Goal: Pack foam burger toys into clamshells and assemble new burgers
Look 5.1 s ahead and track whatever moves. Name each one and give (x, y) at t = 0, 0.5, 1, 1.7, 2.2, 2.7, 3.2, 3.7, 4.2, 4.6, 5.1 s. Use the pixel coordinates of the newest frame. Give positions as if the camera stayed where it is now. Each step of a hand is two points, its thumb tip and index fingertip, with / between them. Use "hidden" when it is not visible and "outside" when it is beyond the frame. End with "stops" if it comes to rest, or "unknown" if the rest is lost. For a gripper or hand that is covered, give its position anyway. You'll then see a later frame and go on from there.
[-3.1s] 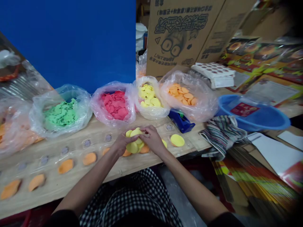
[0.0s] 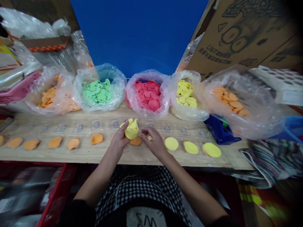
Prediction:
bunch of yellow foam slices: (131, 129) (124, 128) (114, 129) (107, 132) (98, 132) (85, 132) (83, 136) (68, 137) (64, 141) (52, 140) hidden
yellow foam slice: hidden (133, 135) (134, 142) stops
yellow foam slice: hidden hidden hidden (117, 129) (118, 124) (117, 139) stops
yellow foam slice: hidden hidden hidden hidden hidden hidden (92, 139) (90, 139) (88, 140) (85, 141) (85, 141)
left hand: (129, 122)/(129, 120) (125, 125)/(120, 121) (115, 127)/(112, 121) (108, 132)/(105, 126) (98, 131)/(95, 125) (85, 132)/(82, 125) (85, 135)/(84, 128) (70, 136)/(68, 131) (59, 138)/(64, 133) (45, 143)/(51, 137) (35, 142)/(36, 137)
right hand: (141, 136)/(142, 132) (135, 137)/(137, 136) (134, 137)/(134, 136) (120, 129)/(121, 129) (120, 124)/(122, 123) (117, 136)/(118, 137) (96, 134)/(95, 131) (93, 143)/(94, 145) (70, 140)/(72, 137) (69, 144)/(69, 142) (72, 143)/(71, 142)

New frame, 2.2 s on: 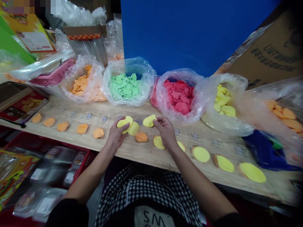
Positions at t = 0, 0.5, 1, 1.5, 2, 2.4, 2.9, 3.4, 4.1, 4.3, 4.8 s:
bunch of yellow foam slices: (128, 125) (116, 123) (114, 127) (99, 125) (96, 128) (85, 125) hidden hidden hidden hidden hidden
yellow foam slice: (150, 120) (141, 136) stops
yellow foam slice: hidden hidden (122, 132) (118, 131) (116, 131) (115, 132) (115, 132) (115, 132) (115, 132) (115, 132) (118, 133)
left hand: (130, 125)/(125, 118) (118, 123)/(113, 116) (117, 126)/(114, 119) (102, 124)/(98, 119) (92, 124)/(95, 120) (80, 127)/(83, 122) (70, 124)/(70, 119) (76, 130)/(78, 126) (84, 137)/(85, 131) (96, 143)/(99, 138) (114, 144)/(117, 140)
right hand: (154, 122)/(155, 121) (144, 132)/(144, 134) (125, 127)/(124, 124) (119, 135)/(120, 137) (101, 128)/(102, 126) (97, 132)/(97, 130) (98, 131)/(98, 130) (99, 132)/(99, 131) (104, 128)/(104, 128) (119, 126)/(118, 125) (123, 130)/(121, 128)

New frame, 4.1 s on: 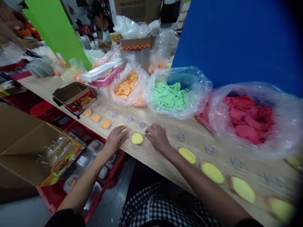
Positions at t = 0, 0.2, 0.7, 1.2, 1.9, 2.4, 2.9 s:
yellow foam slice: (162, 142) (162, 142) (162, 144) (162, 143) (163, 135) stops
left hand: (129, 139)/(131, 133) (139, 148)/(142, 143) (157, 154)/(160, 151) (157, 151)/(160, 149) (160, 146)/(163, 139) unknown
right hand: (147, 135)/(147, 134) (163, 136)/(161, 134) (166, 141)/(164, 139) (166, 139)/(165, 139) outside outside outside

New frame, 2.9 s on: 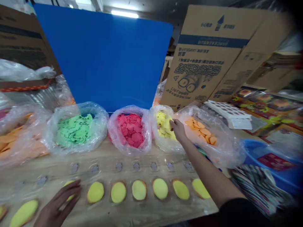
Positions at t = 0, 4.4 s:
left hand: (71, 202)/(77, 195) outside
right hand: (170, 122)/(168, 123) (60, 161)/(64, 160)

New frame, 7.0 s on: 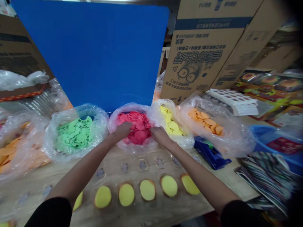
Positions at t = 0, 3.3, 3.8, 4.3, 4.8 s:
plastic bag of red foam slices: (134, 127) (122, 122) (125, 121) (132, 123) (139, 124)
left hand: (134, 129)/(133, 126) (141, 136)/(147, 132) unknown

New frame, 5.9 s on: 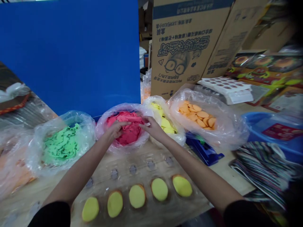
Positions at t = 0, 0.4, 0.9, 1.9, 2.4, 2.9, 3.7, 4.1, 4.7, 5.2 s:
bunch of red foam slices: (129, 131) (142, 139) (163, 159) (165, 175) (175, 178) (176, 184) (154, 175) (156, 176) (158, 180) (154, 188)
red foam slice: hidden hidden hidden hidden hidden hidden (185, 180) (187, 189) (192, 196) hidden
left hand: (131, 124)/(129, 123) (148, 140)/(145, 133) (169, 164)/(165, 155) (173, 177)/(169, 168) (165, 161)/(173, 166) (167, 167)/(178, 173) (157, 170)/(155, 165) (157, 172)/(156, 166) (146, 166)/(157, 167) (143, 171)/(154, 174)
right hand: (141, 124)/(142, 121) (144, 131)/(149, 135) (170, 162)/(173, 158) (207, 175)/(206, 173) (191, 185)/(186, 177) (179, 178)/(184, 180) (187, 184)/(184, 183) (187, 205)/(183, 195) (184, 193)/(177, 183) (162, 180)/(163, 180)

